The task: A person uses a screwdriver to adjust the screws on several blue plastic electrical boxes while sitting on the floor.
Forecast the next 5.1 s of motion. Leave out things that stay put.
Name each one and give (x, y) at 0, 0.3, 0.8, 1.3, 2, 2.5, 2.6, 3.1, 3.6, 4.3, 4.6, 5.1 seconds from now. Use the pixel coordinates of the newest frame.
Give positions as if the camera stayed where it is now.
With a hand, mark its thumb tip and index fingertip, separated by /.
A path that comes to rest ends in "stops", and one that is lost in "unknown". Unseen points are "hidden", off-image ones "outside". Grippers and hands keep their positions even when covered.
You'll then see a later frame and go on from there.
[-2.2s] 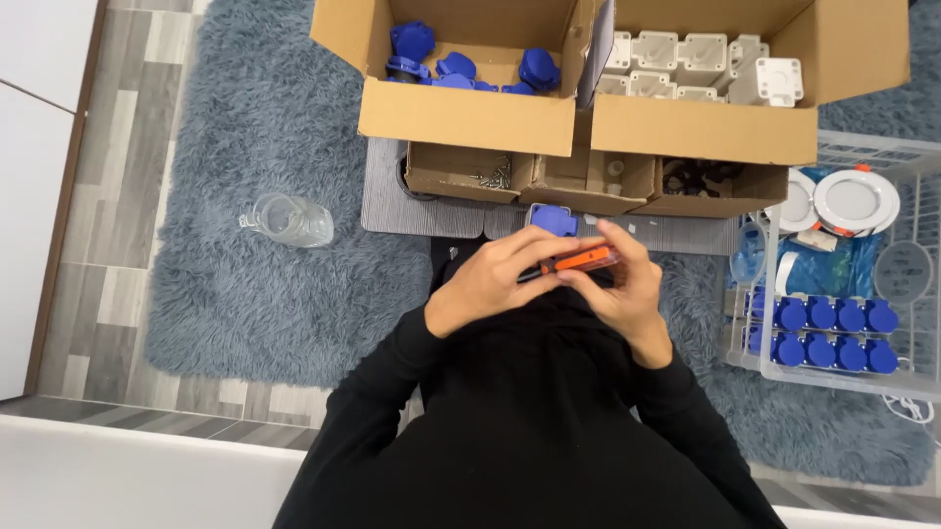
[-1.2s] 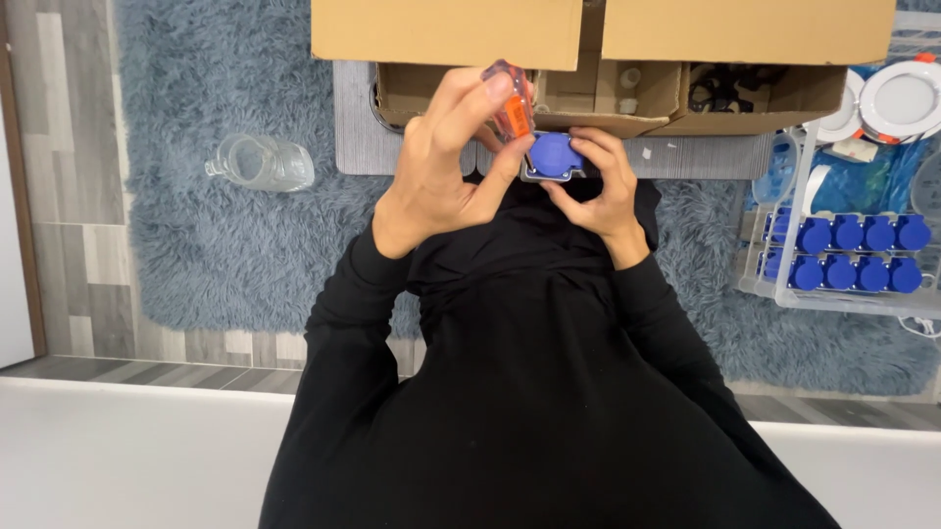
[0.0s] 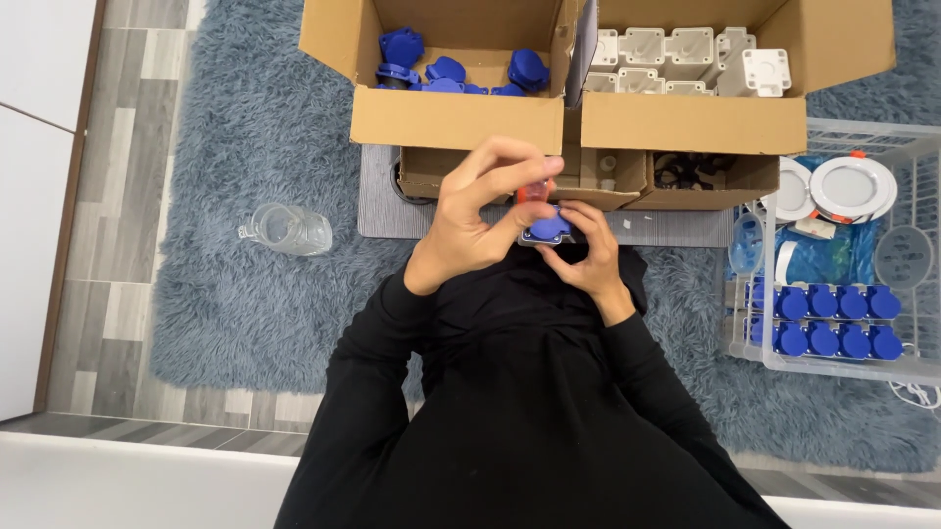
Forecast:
orange-handled screwdriver: (535, 193) (530, 199) (532, 200) (532, 205) (537, 203) (536, 200) (539, 203) (537, 206) (537, 208) (541, 206) (537, 212) (544, 206)
left hand: (557, 210)/(562, 160) (549, 221)/(562, 163) (546, 215)/(561, 170) (555, 228)/(565, 172) (542, 204)/(569, 173) (534, 203)/(560, 155) (534, 203)/(569, 169) (549, 229)/(563, 175) (553, 231)/(566, 175) (546, 211)/(572, 176) (563, 229)/(572, 185) (548, 207)/(574, 172)

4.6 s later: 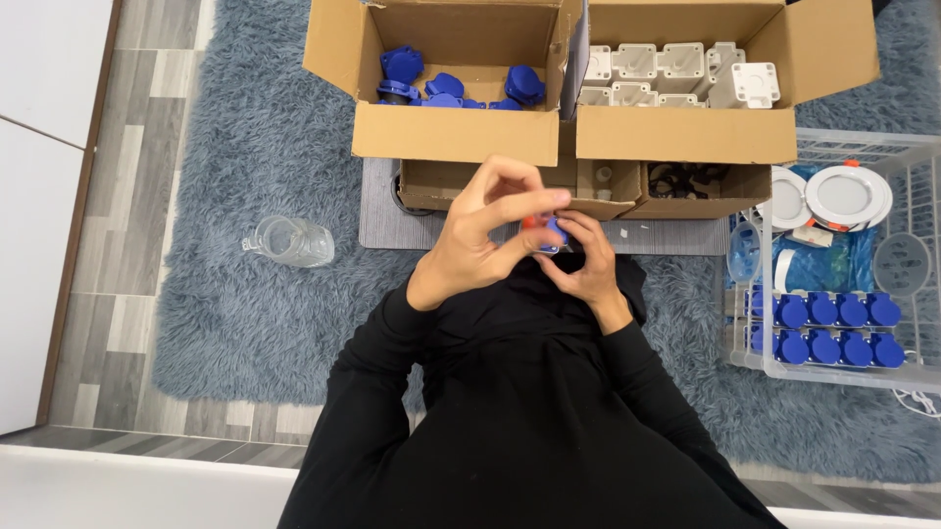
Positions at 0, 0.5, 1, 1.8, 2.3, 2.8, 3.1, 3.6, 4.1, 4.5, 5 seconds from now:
orange-handled screwdriver: (534, 220) (541, 214) (536, 217) (539, 214) stops
left hand: (559, 237)/(567, 194) (544, 216)/(569, 181) (537, 216)/(566, 191) (540, 215)/(568, 181) (539, 215)/(570, 180) (544, 216)/(573, 181) (555, 222)/(567, 177) (551, 225)/(563, 183) (545, 211)/(565, 174) (545, 210)/(563, 172) (527, 208)/(561, 176)

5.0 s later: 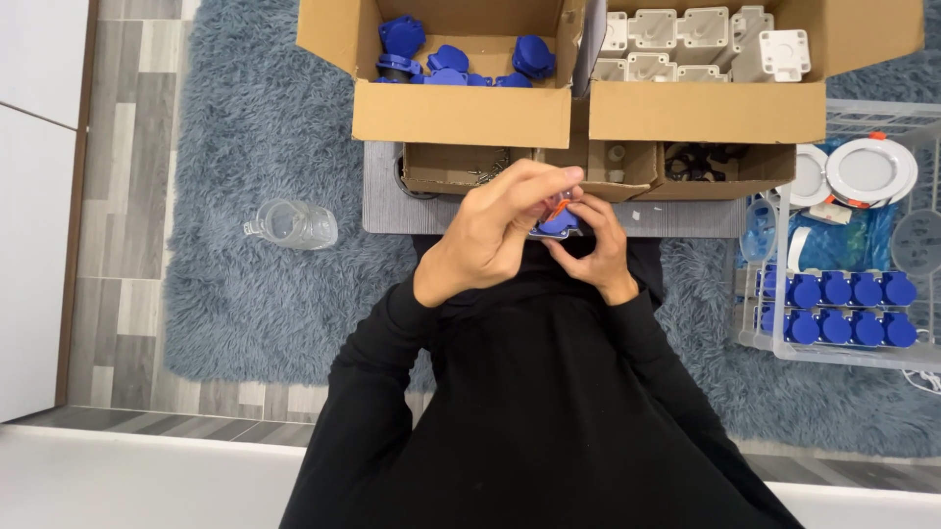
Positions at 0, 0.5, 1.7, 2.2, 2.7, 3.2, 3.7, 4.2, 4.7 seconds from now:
orange-handled screwdriver: (557, 206) (558, 206) (447, 159) (460, 150) (444, 167) (441, 179) (426, 182) (446, 213) (476, 230)
small metal screw: hidden hidden hidden hidden hidden (510, 153) (520, 161) (547, 205) (570, 242)
left hand: (541, 203)/(579, 169) (559, 218)/(581, 177) (469, 163)/(413, 147) (477, 154)/(437, 133) (464, 171)/(399, 157) (463, 184)/(383, 176) (448, 188)/(344, 167) (462, 229)/(352, 175) (489, 244)/(394, 189)
right hand: (544, 238)/(570, 202) (543, 238)/(570, 205) (545, 236)/(568, 202) (543, 236)/(568, 202) (544, 236)/(568, 201) (544, 236)/(566, 202) (543, 237)/(566, 202) (580, 235)/(595, 206) (566, 244)/(567, 236)

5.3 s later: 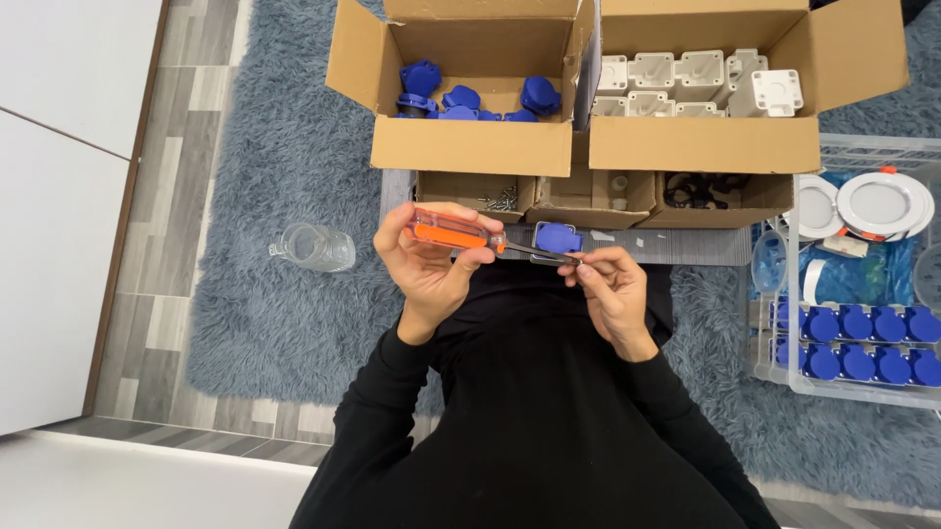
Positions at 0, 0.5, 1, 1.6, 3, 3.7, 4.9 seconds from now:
orange-handled screwdriver: (479, 240) (489, 239) (448, 224) (475, 210) (544, 191) (549, 201) (553, 199)
small metal screw: (578, 262) (579, 263) (532, 236) (526, 230) hidden hidden hidden
left hand: (491, 251)/(404, 200) (501, 248)/(415, 197) (468, 235)/(377, 189) (506, 226)/(446, 177) (570, 208)/(573, 173) (562, 208)/(589, 169) (561, 207)/(585, 162)
right hand: (585, 266)/(587, 258) (582, 267)/(588, 263) (543, 268)/(544, 258) (551, 263)/(549, 257) (552, 264)/(558, 269) (550, 260)/(555, 260) (551, 260)/(556, 259)

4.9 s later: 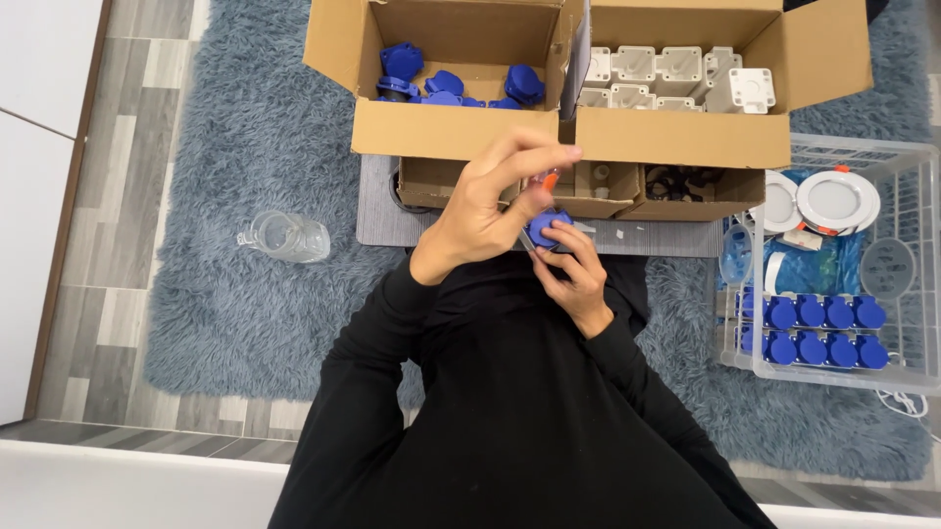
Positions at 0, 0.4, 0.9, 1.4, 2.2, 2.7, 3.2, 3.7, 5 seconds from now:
orange-handled screwdriver: (545, 182) (547, 184) (546, 179) (555, 188) (547, 184) (551, 183) (548, 180) (550, 186) (520, 188)
left hand: (553, 190)/(578, 145) (562, 200)/(578, 152) (559, 189)/(576, 146) (550, 184)/(581, 147) (541, 175)/(574, 141) (542, 181)/(573, 141) (569, 206)/(571, 144) (564, 208)/(571, 161) (542, 214)/(540, 158)

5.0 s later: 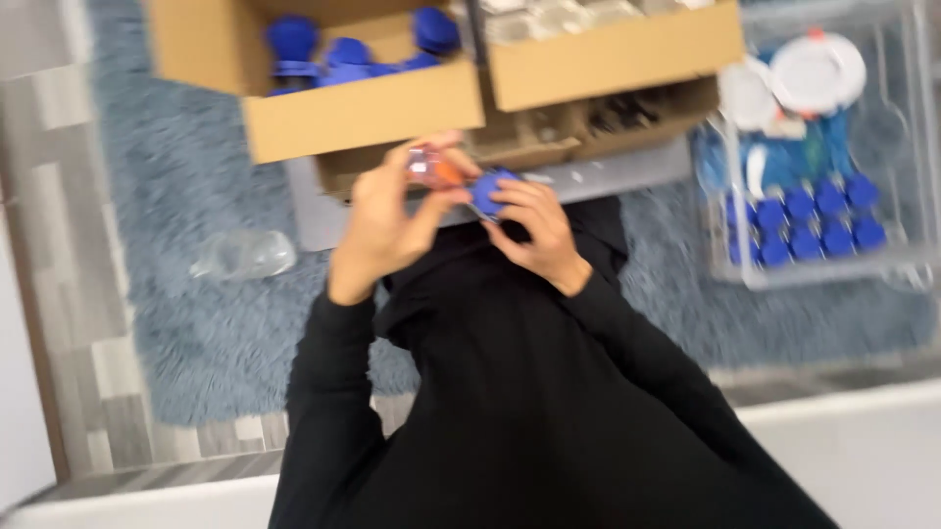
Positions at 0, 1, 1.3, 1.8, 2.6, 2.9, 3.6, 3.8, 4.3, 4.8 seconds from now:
orange-handled screwdriver: (438, 169) (498, 247) (488, 242) (453, 286) hidden hidden hidden (381, 310) (364, 305) (355, 320)
white electrical box with blue cap: (494, 193) (524, 168) (685, 139) (765, 168) (727, 165) hidden hidden hidden hidden hidden
left hand: (470, 191)/(450, 130) (505, 260)/(506, 237) (497, 257)/(500, 235) (469, 291)/(459, 276) (391, 330)/(374, 318) (396, 324)/(377, 322) (375, 300)/(369, 293) (385, 301)/(373, 284) (378, 290)/(366, 278) (366, 289)/(364, 273)
right hand: (484, 218)/(497, 214) (546, 194)/(523, 128) (754, 121)/(698, 90) (745, 171)/(766, 143) (719, 162)/(715, 145) (697, 168)/(694, 161) (711, 181)/(721, 170) (644, 252)/(651, 239) (617, 251)/(629, 247) (696, 237)/(704, 232)

